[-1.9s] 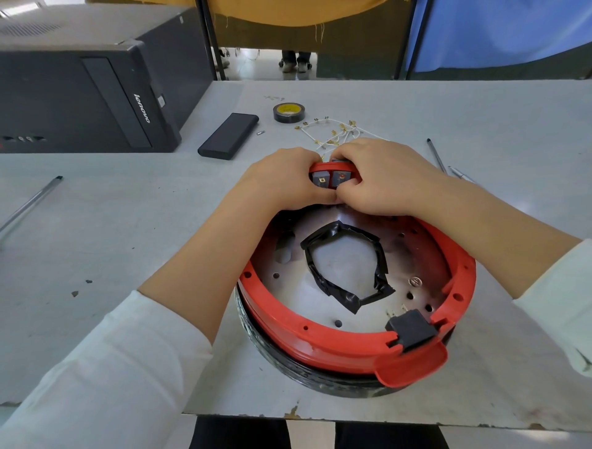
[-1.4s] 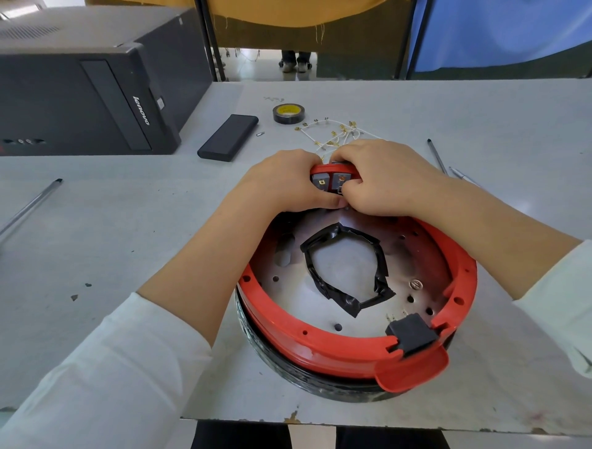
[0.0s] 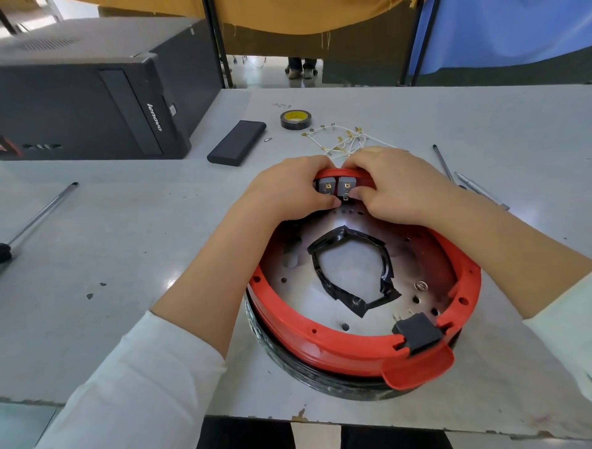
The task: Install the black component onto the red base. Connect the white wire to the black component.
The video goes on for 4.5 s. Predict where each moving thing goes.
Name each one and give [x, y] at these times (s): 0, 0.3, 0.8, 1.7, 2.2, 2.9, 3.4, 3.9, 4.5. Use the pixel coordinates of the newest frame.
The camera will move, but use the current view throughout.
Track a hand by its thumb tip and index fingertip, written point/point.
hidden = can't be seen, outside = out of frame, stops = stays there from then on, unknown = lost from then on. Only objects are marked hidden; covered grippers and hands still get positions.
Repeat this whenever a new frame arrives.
round red cooker base: [359, 280] [359, 281] [352, 277] [351, 264] [352, 255] [349, 257] [347, 255] stops
white wire with ring terminal: [363, 137] [363, 137] [363, 137] [363, 137] [359, 146] [376, 155] [380, 154] [382, 129] [370, 122]
left hand: [339, 198]/[333, 176] [340, 200]/[335, 173] [341, 198]/[326, 186] [343, 188]/[333, 170] [339, 185]/[333, 171] stops
right hand: [346, 187]/[340, 171] [348, 189]/[341, 171] [348, 186]/[343, 169] [354, 142]/[355, 142] [360, 170]/[353, 167] [378, 147]/[372, 143] [384, 156]/[381, 159] [387, 134]/[380, 135] [370, 115]/[360, 117]

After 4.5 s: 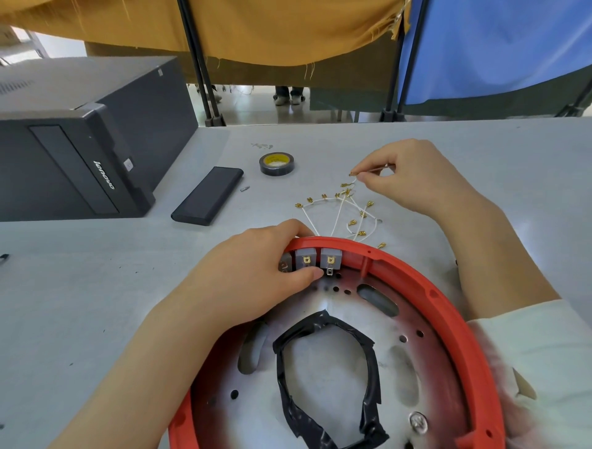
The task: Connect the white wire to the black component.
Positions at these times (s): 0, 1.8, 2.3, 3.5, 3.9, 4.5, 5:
round red cooker base: [337, 363] [341, 360] [340, 364] [343, 371] stops
white wire with ring terminal: [359, 177] [300, 321] [321, 269] [329, 294] [329, 294] [326, 291] [322, 288]
left hand: [323, 266]/[317, 246] [310, 262]/[301, 248] [317, 277]/[304, 246] [305, 235]/[320, 227] [304, 242]/[318, 228] [304, 241]/[317, 233] [304, 239]/[317, 238]
right hand: [359, 170]/[346, 171] [296, 296]/[281, 325] [317, 262]/[316, 285] [337, 285]/[329, 298] [339, 281]/[328, 297] [335, 277]/[327, 296] [340, 278]/[336, 285]

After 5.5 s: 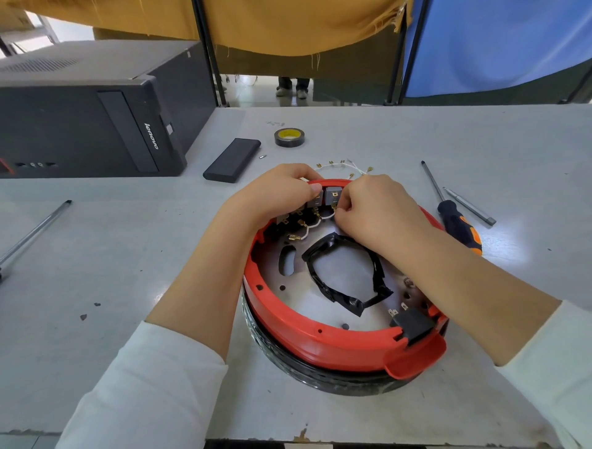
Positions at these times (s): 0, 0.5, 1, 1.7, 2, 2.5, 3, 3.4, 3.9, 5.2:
gray-black switch block: [318, 197] [316, 200] [317, 201] [316, 201] [315, 201] [314, 201] [311, 199] [309, 199] [309, 199] [298, 204]
white wire with ring terminal: [328, 217] [312, 226] [313, 233] [312, 231] [312, 230] [308, 228] [314, 223] [313, 223] [312, 221] [302, 238]
left hand: [317, 182]/[327, 183] [317, 183]/[329, 181] [318, 183]/[328, 182] [318, 184]/[328, 183] [319, 183]/[328, 182] [319, 180]/[328, 179] [306, 166]/[296, 182] [307, 165]/[301, 180] [305, 169]/[289, 194] [311, 167]/[312, 181]
right hand: [346, 205]/[343, 211] [315, 204]/[323, 210] [319, 212]/[329, 218] [324, 212]/[331, 218] [325, 211]/[331, 218] [324, 205]/[326, 212] [330, 208]/[326, 214] [330, 207]/[329, 216] [329, 204]/[327, 211] [302, 224]/[314, 228]

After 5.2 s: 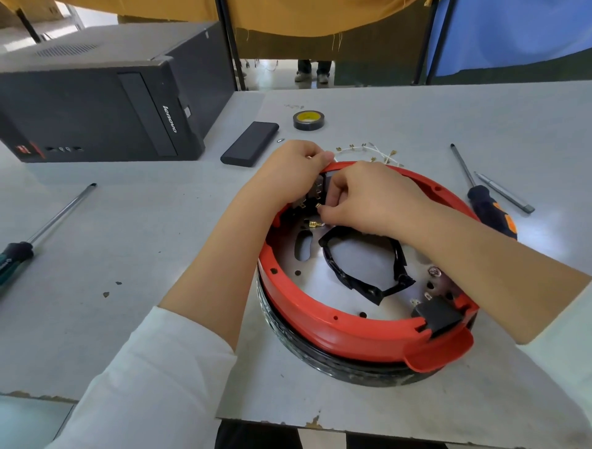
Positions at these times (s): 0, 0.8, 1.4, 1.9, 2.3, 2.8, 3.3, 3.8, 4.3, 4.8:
round red cooker base: [370, 268] [385, 270] [378, 263] stops
white wire with ring terminal: [318, 223] [324, 212] [322, 208] [321, 207] [323, 206] [329, 204] [326, 203] stops
left hand: [330, 149]/[330, 164] [316, 163]/[335, 161] [317, 165]/[336, 163] [317, 163]/[336, 161] stops
right hand: [319, 209]/[331, 213] [324, 208]/[330, 208] [320, 202]/[328, 206] [320, 198]/[325, 204] [315, 194]/[324, 199] [324, 204]/[313, 195] [325, 198]/[320, 202] [318, 197]/[324, 209] [322, 196]/[324, 211] [325, 197]/[324, 207]

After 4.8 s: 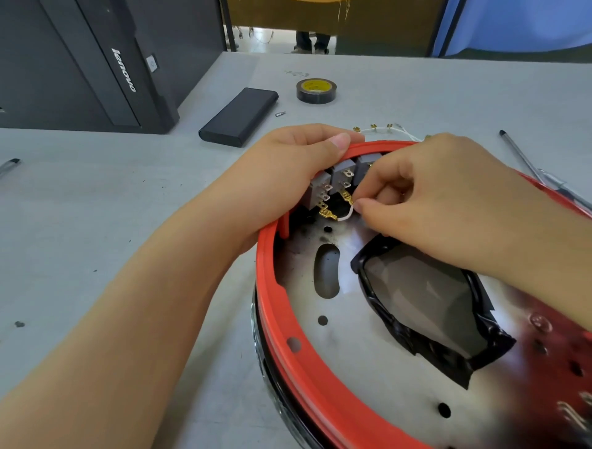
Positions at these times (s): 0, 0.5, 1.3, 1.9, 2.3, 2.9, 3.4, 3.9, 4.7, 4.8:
gray-black switch block: [341, 176] [341, 175] [327, 185] [328, 184] [328, 183] [333, 184] [333, 183] [342, 177] stops
white wire with ring terminal: [351, 210] [349, 207] [329, 219] [328, 212] [326, 211] [331, 211] [330, 210] [351, 207] [347, 207] [365, 204]
left hand: [348, 142]/[372, 142] [346, 142]/[371, 142] [345, 142]/[368, 141] [344, 141]/[367, 142] [344, 140]/[367, 141] [363, 131]/[318, 169] [361, 130]/[320, 170] [362, 129]/[326, 165] [359, 135]/[331, 168] [359, 133]/[335, 164]
right hand: [353, 199]/[352, 216] [360, 194]/[358, 212] [322, 216]/[345, 225] [326, 216]/[347, 227] [320, 214]/[343, 223] [341, 214]/[337, 225] [334, 214]/[334, 223] [349, 203]/[365, 199] [359, 193]/[355, 208] [370, 166]/[368, 182]

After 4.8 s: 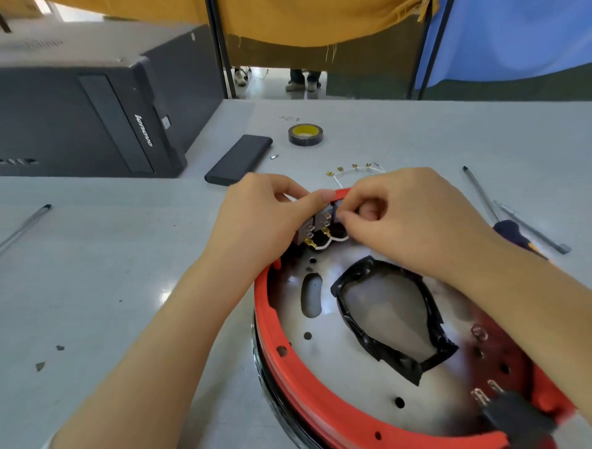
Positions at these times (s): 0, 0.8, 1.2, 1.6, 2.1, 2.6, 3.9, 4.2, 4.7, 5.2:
round red cooker base: [398, 319] [416, 339] [418, 330] [420, 327] [417, 329] [424, 324] [420, 329] [421, 330] [415, 341] [412, 346]
gray-black switch block: [320, 218] [375, 227] [375, 226] [376, 224] [375, 226] [377, 223] [375, 225] [374, 226] [371, 226] [361, 229]
white wire with ring terminal: [340, 239] [389, 249] stops
white wire with brass connectors: hidden hidden hidden [410, 193] [395, 183] [384, 184] [409, 189] [402, 189] [421, 176] [416, 210]
left hand: [334, 183]/[316, 207] [392, 192]/[354, 227] [391, 190]/[362, 225] [395, 188]/[375, 221] [391, 190]/[375, 222] [392, 191]/[377, 223] [391, 189]/[375, 219] [389, 189]/[374, 219] [385, 191]/[371, 218] [374, 195]/[352, 223]
right hand: [343, 209]/[342, 221] [422, 178]/[408, 175] [404, 210]/[386, 208] [436, 167]/[417, 158] [400, 178]/[395, 180] [386, 188]/[371, 177] [397, 206]/[419, 208] [398, 205]/[404, 207] [424, 133]/[425, 136] [396, 208]/[397, 191]

